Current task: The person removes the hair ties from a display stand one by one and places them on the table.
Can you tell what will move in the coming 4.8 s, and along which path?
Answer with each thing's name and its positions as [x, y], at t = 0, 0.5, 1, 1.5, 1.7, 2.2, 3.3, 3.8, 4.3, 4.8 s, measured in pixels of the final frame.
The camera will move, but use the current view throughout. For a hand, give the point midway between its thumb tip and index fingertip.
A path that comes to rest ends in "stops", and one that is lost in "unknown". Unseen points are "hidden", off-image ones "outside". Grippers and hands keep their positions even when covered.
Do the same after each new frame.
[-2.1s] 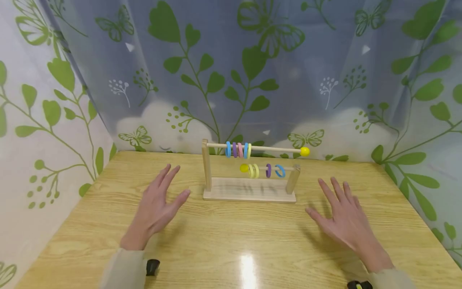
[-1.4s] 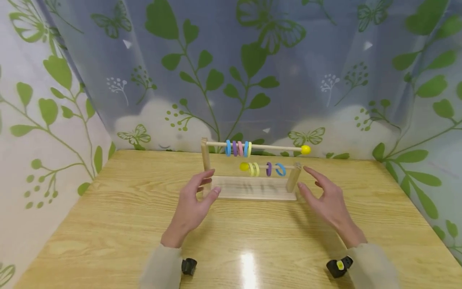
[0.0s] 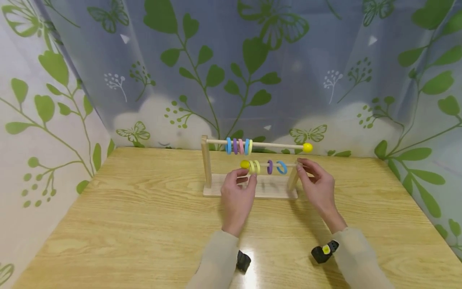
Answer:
yellow hair tie: [252, 167] [252, 166] [250, 165] [248, 165] [247, 165] [243, 166] [234, 170] [236, 181] [237, 191] [233, 205]
left hand: [251, 172] [252, 170] [248, 169] [245, 167] [244, 168] [243, 168] [235, 172] [234, 179] [234, 187] [231, 197]

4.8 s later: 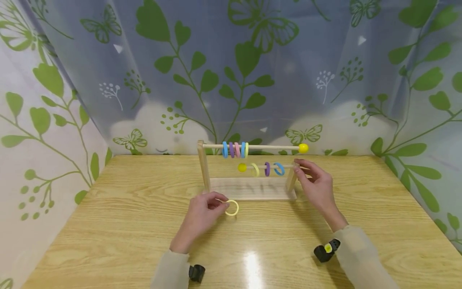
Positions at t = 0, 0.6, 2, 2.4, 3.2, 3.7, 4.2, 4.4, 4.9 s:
yellow hair tie: [231, 208] [226, 217] stops
left hand: [229, 200] [226, 208] [228, 197] [236, 191] [252, 178] [257, 174] [258, 172] [259, 172] [255, 171]

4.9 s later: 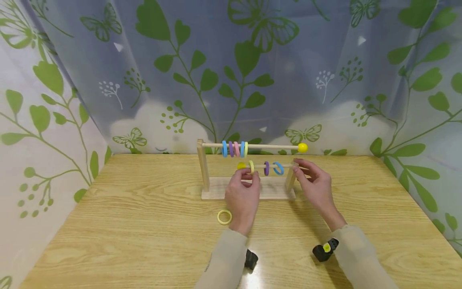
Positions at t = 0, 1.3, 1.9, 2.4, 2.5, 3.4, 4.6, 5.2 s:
yellow hair tie: [252, 167] [235, 168] [231, 171] [231, 183] [232, 186] [243, 203] [242, 215] [241, 213]
left hand: [254, 170] [238, 169] [232, 173] [229, 178] [229, 180] [240, 196] [240, 205] [240, 201]

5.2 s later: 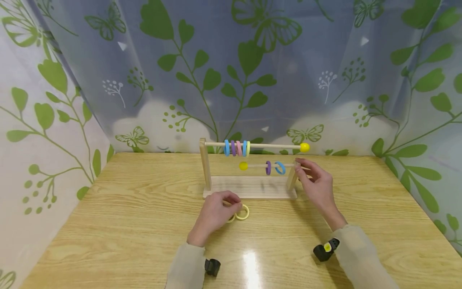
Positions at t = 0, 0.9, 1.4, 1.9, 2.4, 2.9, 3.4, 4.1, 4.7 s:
purple hair tie: [269, 168] [269, 168] [269, 168] [269, 168] [269, 168] [269, 168] [267, 168] [257, 167] [248, 168]
left hand: [241, 200] [247, 196] [257, 182] [264, 173] [268, 171] [269, 170] [267, 170] [259, 170] [251, 169]

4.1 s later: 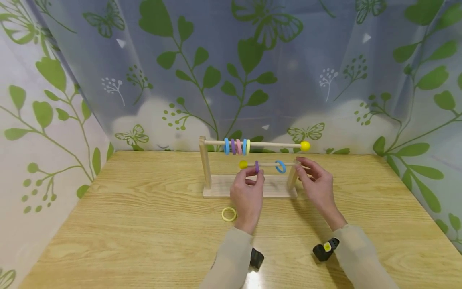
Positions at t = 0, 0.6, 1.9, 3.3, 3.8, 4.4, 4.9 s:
purple hair tie: [257, 166] [248, 167] [241, 164] [235, 170] [232, 173] [250, 187] [263, 200]
left hand: [259, 169] [251, 168] [238, 164] [233, 170] [230, 172] [245, 184] [258, 193]

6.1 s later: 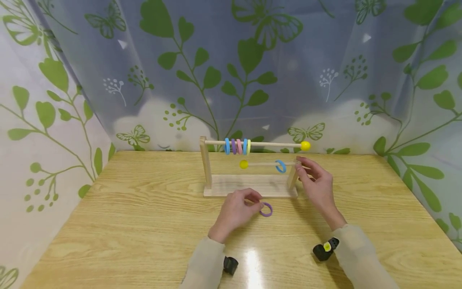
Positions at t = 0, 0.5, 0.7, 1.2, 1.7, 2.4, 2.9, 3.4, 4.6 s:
blue hair tie: [281, 166] [281, 166] [281, 166] [281, 166] [281, 166] [278, 162] [279, 166] [277, 166] [258, 166]
left hand: [261, 199] [265, 189] [268, 183] [273, 174] [279, 171] [278, 167] [277, 167] [275, 167] [258, 165]

